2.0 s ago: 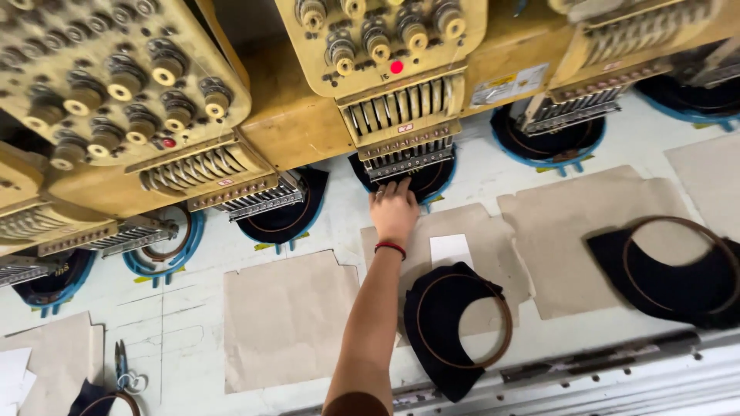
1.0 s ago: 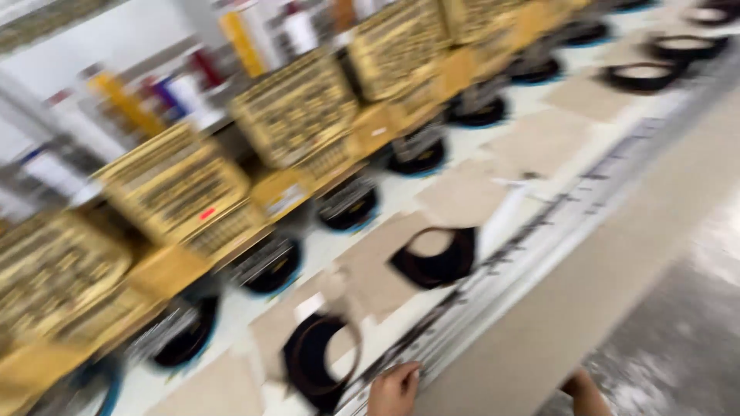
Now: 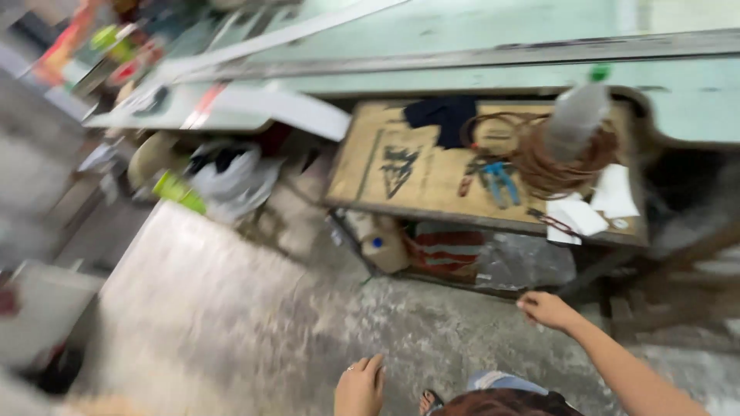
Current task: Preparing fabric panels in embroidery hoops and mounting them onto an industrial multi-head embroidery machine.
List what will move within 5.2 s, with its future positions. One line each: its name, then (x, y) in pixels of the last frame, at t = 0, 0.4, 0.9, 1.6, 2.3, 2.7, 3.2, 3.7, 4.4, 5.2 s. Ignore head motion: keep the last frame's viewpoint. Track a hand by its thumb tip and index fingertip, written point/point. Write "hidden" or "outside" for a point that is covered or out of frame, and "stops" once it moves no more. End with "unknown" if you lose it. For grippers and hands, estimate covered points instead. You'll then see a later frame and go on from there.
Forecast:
brown outer embroidery hoop: hidden hidden (565, 145) (407, 158) (405, 164) stops
navy fabric panel: hidden hidden hidden hidden hidden hidden (434, 84) (441, 80) (388, 132) (390, 151)
left hand: (384, 368)/(384, 356) (419, 262)/(425, 257) (367, 195)/(373, 191) (362, 145)/(365, 149) (377, 152)/(375, 148) (376, 151)/(374, 144) (424, 110)/(430, 99) (437, 82)/(446, 78) (372, 130)/(377, 129) (378, 156)/(385, 151)
right hand: (517, 300)/(518, 305) (541, 181)/(551, 168) (544, 154)/(557, 155) (389, 171)/(389, 166) (423, 164)/(428, 146) (422, 159)/(427, 147) (423, 145)/(430, 138) (450, 152)/(449, 154) (398, 142)/(406, 135) (408, 163)/(407, 155)

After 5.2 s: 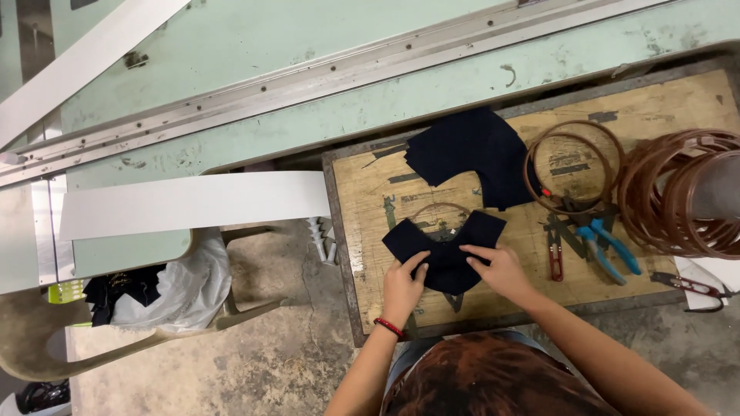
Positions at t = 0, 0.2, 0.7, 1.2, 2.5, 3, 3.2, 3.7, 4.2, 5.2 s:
left hand: (422, 267)/(427, 254) (422, 267)/(421, 248) (444, 272)/(446, 257) (447, 274)/(443, 251) (411, 256)/(411, 240) (408, 259)/(406, 239) (405, 258)/(406, 236) (414, 260)/(404, 233) (436, 285)/(408, 234) (435, 281)/(406, 234)
right hand: (469, 260)/(462, 248) (469, 262)/(461, 249) (468, 261)/(461, 249) (470, 258)/(462, 243) outside (483, 273)/(465, 266) (474, 272)/(464, 261) (476, 255)/(478, 222) (468, 276)/(464, 232) (467, 272)/(448, 229)

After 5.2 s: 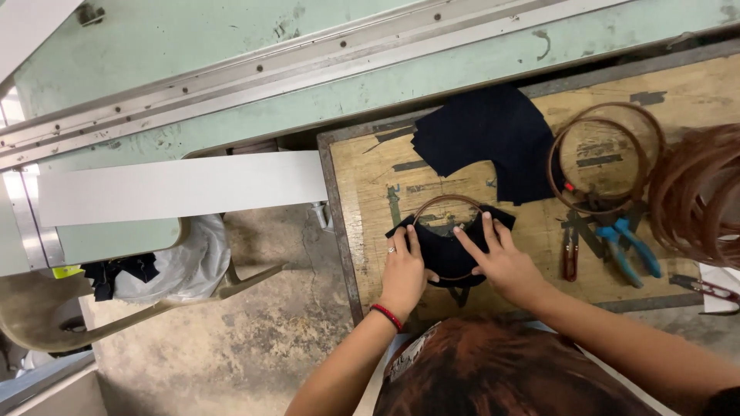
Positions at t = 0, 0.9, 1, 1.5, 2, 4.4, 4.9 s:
brown outer embroidery hoop: (449, 238) (449, 238) (449, 238) (449, 238) (451, 234) outside outside
navy fabric panel: (449, 254) (447, 259) (447, 261) (446, 256) (449, 251) outside outside
brown inner embroidery hoop: (450, 238) (449, 256) (450, 258) (448, 251) (444, 226) outside outside
right hand: (474, 273)/(457, 230) (467, 270)/(454, 221) (468, 270)/(455, 222) (475, 237)/(449, 214) (473, 274)/(474, 225) outside outside

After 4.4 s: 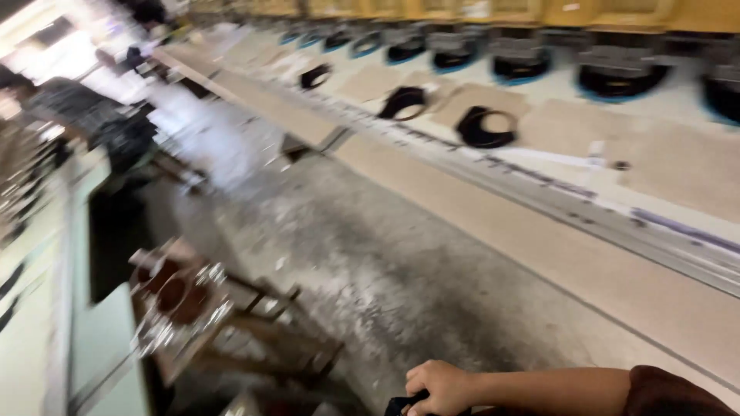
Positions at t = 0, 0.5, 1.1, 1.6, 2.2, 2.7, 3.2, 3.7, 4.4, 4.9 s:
brown outer embroidery hoop: (422, 410) (484, 308) (705, 195) (705, 195) hidden hidden hidden hidden hidden hidden
navy fabric panel: (407, 407) (477, 295) (693, 188) (693, 188) hidden hidden hidden hidden hidden hidden
brown inner embroidery hoop: (422, 410) (480, 311) (705, 195) (705, 195) hidden hidden hidden hidden hidden hidden
right hand: (409, 413)/(422, 404) (506, 278)/(509, 273) (585, 218)/(581, 206) (505, 278)/(495, 270) outside outside outside outside outside outside

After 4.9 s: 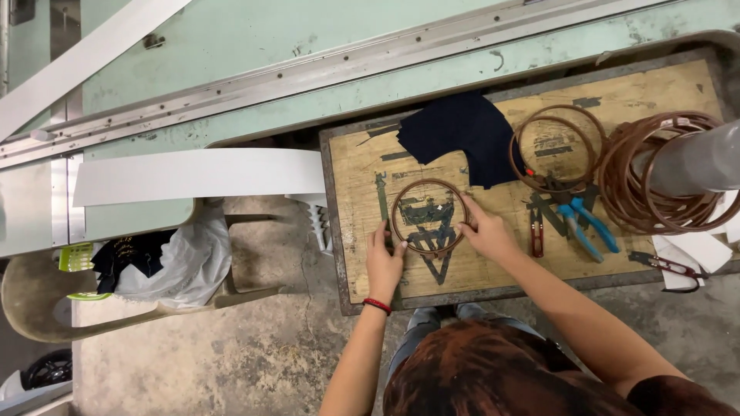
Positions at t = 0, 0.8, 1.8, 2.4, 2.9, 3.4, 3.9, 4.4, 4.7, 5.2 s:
brown inner embroidery hoop: (429, 216) (436, 216) (534, 252) (537, 248) (537, 248) (537, 248) (537, 248) (526, 243) (434, 221) (431, 215)
navy fabric panel: hidden hidden (464, 141) (455, 250) (433, 243) (437, 237) (439, 236) (440, 236) (433, 237) (433, 237)
left hand: (406, 243)/(387, 222) (427, 232)/(402, 202) (485, 157)/(486, 153) (417, 248)/(423, 247) (425, 259)/(421, 236) (420, 261)/(434, 234) (422, 264)/(435, 235) (449, 273)/(433, 226) (396, 234)/(392, 210) (406, 232)/(393, 202)
right hand: (458, 227)/(461, 197) (475, 220)/(469, 193) (563, 249)/(558, 234) (468, 239)/(471, 207) (459, 243)/(457, 233) (465, 231)/(458, 222) (470, 231)/(468, 216) (495, 272)/(504, 270) (452, 258)/(447, 256) (457, 242)/(455, 204)

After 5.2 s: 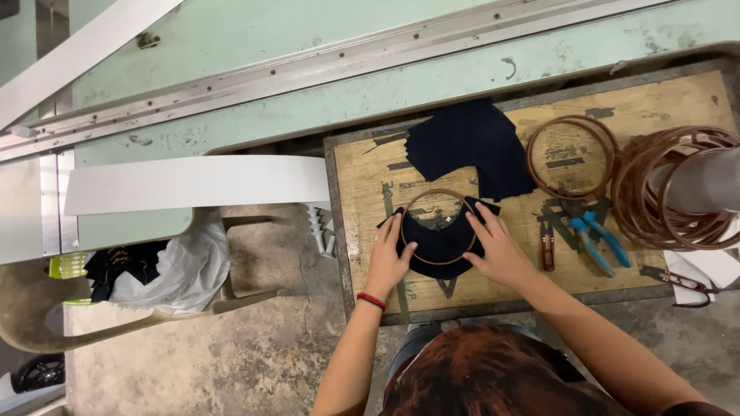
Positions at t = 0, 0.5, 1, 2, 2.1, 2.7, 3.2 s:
left hand: (414, 244)/(401, 213) (429, 267)/(403, 217) (430, 264)/(403, 219) (414, 208)/(403, 207) (411, 204)/(403, 201) (407, 230)/(417, 218) (437, 271)/(434, 263)
right hand: (466, 255)/(465, 216) (462, 258)/(458, 215) (462, 255)/(447, 215) (454, 211)/(457, 191) (455, 201)/(457, 184) (463, 224)/(457, 217) (438, 269)/(442, 266)

